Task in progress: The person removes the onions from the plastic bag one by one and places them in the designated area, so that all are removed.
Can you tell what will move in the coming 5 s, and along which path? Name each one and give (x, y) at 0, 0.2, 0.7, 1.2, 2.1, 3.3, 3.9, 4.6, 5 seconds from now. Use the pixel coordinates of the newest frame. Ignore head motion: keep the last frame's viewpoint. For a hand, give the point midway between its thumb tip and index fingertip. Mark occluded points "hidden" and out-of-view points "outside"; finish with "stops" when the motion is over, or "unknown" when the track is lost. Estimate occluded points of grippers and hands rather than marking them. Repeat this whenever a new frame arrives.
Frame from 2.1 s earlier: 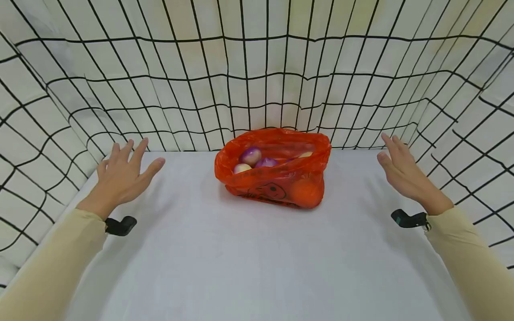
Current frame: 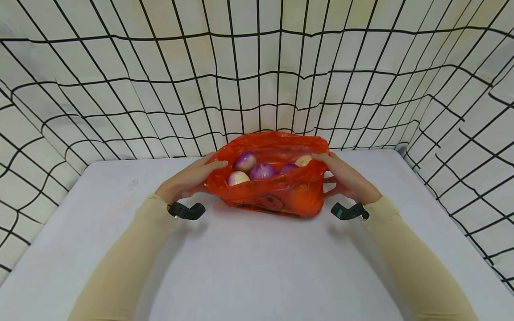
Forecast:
red plastic bag: (268, 176) (268, 177) (260, 182) (255, 191) (253, 213) (254, 235) (257, 239) stops
left hand: (219, 159) (218, 161) (201, 167) (191, 177) (185, 198) (180, 215) (181, 194) (194, 197) (198, 200)
right hand: (305, 152) (304, 154) (297, 160) (294, 167) (295, 185) (308, 172) (286, 168) (262, 212) (267, 224)

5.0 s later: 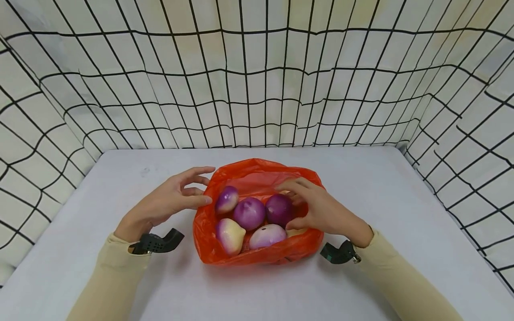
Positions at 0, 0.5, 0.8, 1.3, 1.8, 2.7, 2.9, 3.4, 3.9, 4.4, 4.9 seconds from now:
white onion with purple tinge: (296, 230) (296, 230) (296, 230) (301, 231) (301, 227) (300, 214) (300, 212) (300, 207) (303, 202) (311, 193) (320, 185)
right hand: (270, 209) (278, 215) (285, 223) (286, 224) (285, 222) (284, 210) (284, 207) (286, 201) (291, 195) (300, 185) (309, 177)

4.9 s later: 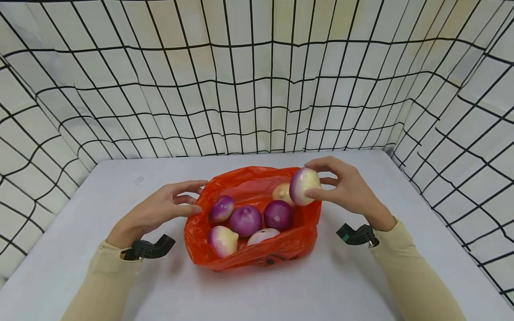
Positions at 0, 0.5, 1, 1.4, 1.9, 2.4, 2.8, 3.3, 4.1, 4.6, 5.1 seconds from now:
white onion with purple tinge: (305, 186) (314, 179) (321, 174) (326, 171) (330, 169) (333, 171) (333, 174) (333, 179) (330, 188) (326, 185) (320, 184)
right hand: (296, 180) (305, 173) (310, 168) (317, 165) (320, 164) (321, 166) (321, 170) (320, 175) (315, 185) stops

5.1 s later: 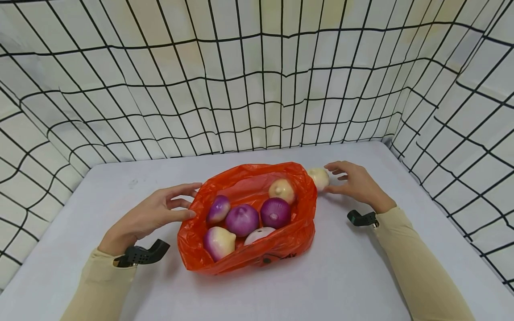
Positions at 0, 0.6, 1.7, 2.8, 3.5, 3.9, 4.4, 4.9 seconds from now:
right hand: (315, 179) (313, 173) (294, 175) (268, 203) (266, 210) (265, 214) (265, 217) (265, 219)

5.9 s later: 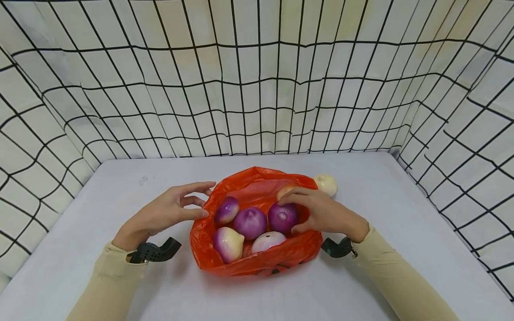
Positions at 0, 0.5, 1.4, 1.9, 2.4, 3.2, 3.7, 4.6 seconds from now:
dark purple onion: (284, 217) (284, 214) (288, 205) (292, 200) (298, 192) (314, 180) (322, 174) (338, 169)
right hand: (274, 218) (275, 215) (281, 206) (286, 199) (293, 190) (309, 180) (317, 175) (331, 167)

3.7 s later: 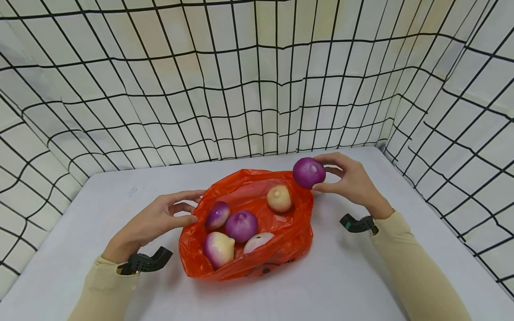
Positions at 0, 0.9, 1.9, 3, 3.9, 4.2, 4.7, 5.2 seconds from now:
dark purple onion: (308, 173) (325, 166) (334, 171) (339, 176) (344, 175) stops
right hand: (304, 173) (318, 165) (327, 170) (331, 174) (336, 172) (339, 170) (338, 163) (328, 161)

